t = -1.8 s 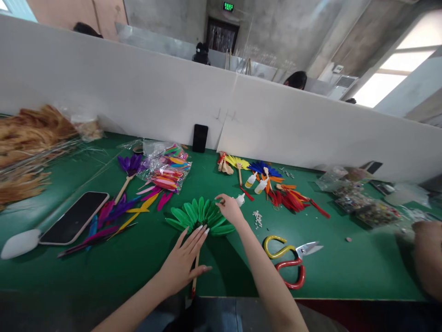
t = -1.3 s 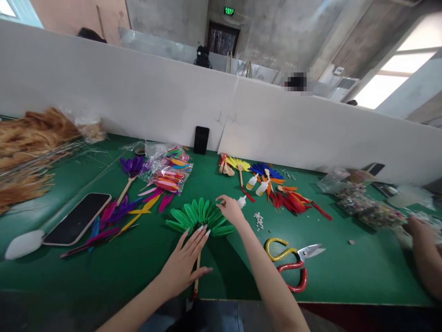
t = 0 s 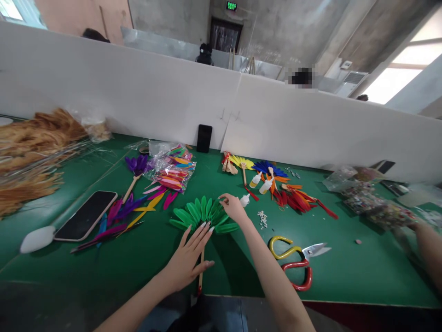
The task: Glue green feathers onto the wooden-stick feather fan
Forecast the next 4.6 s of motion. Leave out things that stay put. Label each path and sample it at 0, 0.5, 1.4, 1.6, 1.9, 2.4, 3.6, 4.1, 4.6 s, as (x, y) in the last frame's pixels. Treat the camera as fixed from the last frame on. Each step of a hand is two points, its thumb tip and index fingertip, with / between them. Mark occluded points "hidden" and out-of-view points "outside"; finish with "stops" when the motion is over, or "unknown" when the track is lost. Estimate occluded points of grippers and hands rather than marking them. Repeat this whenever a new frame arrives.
left hand: (211, 261)/(214, 231) (203, 248)/(208, 225) (209, 259)/(209, 228) (210, 260)/(211, 229) (210, 261)/(211, 230) (211, 261)/(212, 229) (210, 259)/(210, 228) (179, 228)/(189, 214) (173, 223)/(202, 214)
right hand: (222, 202)/(218, 200) (223, 200)/(219, 198) (214, 243)/(211, 224) (211, 243)/(210, 223) unknown

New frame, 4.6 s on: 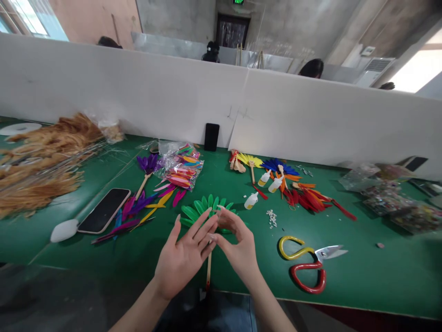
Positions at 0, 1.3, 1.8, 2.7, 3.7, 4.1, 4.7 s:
green feather fan with wooden handle: (210, 210) (210, 210) (210, 210) (210, 210) (210, 219) (223, 212) (219, 211)
left hand: (182, 219)/(209, 211) (173, 222)/(203, 210) (173, 223)/(205, 212) (179, 218)/(206, 209) (209, 247)/(208, 250) (217, 248)/(217, 251) (216, 245)/(217, 245)
right hand: (212, 233)/(219, 210) (212, 229)/(210, 227) (224, 221)/(212, 226) (223, 220)/(219, 224) (229, 257)/(228, 272) (230, 238)/(211, 238) (219, 231)/(210, 231)

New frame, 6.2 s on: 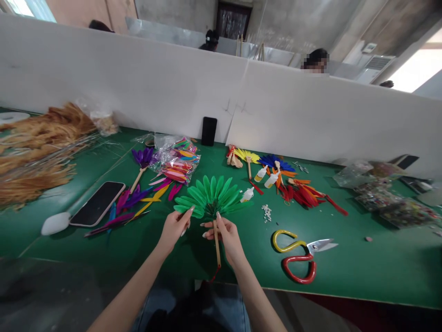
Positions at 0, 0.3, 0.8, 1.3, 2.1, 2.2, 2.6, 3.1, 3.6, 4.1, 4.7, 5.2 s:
left hand: (194, 209)/(187, 226) (196, 209)/(188, 227) (187, 201)/(181, 212) (191, 202)/(185, 214) (195, 202)/(190, 206) (195, 202)/(190, 206) (192, 196)/(192, 200) (194, 199)/(194, 198) (193, 198)/(194, 199) (197, 194)/(197, 196) (199, 191)/(197, 198) (200, 188)/(198, 191)
right hand: (218, 214)/(208, 225) (216, 214)/(210, 223) (218, 215)/(214, 224) (219, 216)/(218, 226) (219, 215)/(217, 226) (219, 216)/(217, 226) (219, 216)/(218, 225) (218, 216)/(217, 227) (219, 216)/(218, 226) (218, 216)/(217, 226) (217, 215)/(216, 225) (216, 212)/(216, 221)

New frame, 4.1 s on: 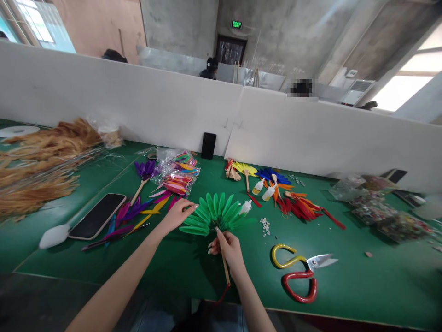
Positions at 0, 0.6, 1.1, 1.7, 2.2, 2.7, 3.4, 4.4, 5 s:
green feather fan with wooden handle: (215, 219) (214, 218) (214, 215) stops
left hand: (197, 206)/(197, 208) (199, 203)/(197, 210) (200, 200)/(198, 203) (199, 199)/(198, 198) (188, 196)/(191, 195) (194, 208)/(192, 213) (199, 215)/(197, 213) stops
right hand: (218, 228)/(217, 239) (216, 227)/(216, 238) (215, 224)/(215, 233) (215, 216)/(215, 229) stops

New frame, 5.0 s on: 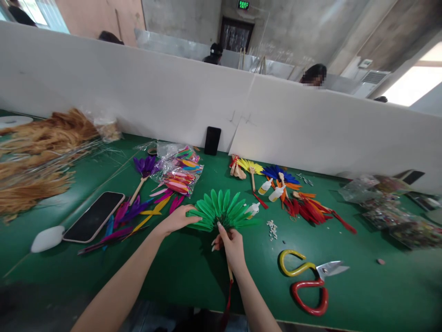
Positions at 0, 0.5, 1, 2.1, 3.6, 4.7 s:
left hand: (201, 218)/(200, 213) (202, 219)/(202, 214) (202, 217)/(202, 215) (200, 210)/(198, 210) (188, 201)/(187, 191) (198, 217)/(194, 228)

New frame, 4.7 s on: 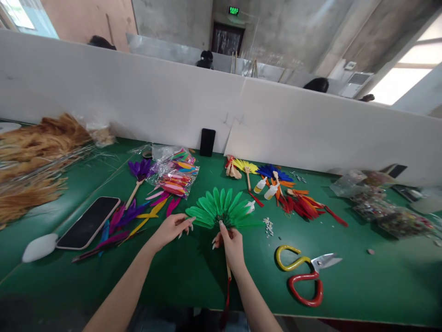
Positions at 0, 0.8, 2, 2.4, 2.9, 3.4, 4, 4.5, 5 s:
left hand: (195, 218)/(191, 229) (197, 219)/(192, 231) (197, 221)/(193, 228) (189, 213)/(189, 217) (193, 214)/(190, 219) (193, 213)/(191, 216) (193, 216)/(190, 222) (191, 215)/(191, 218) (195, 225)/(192, 230)

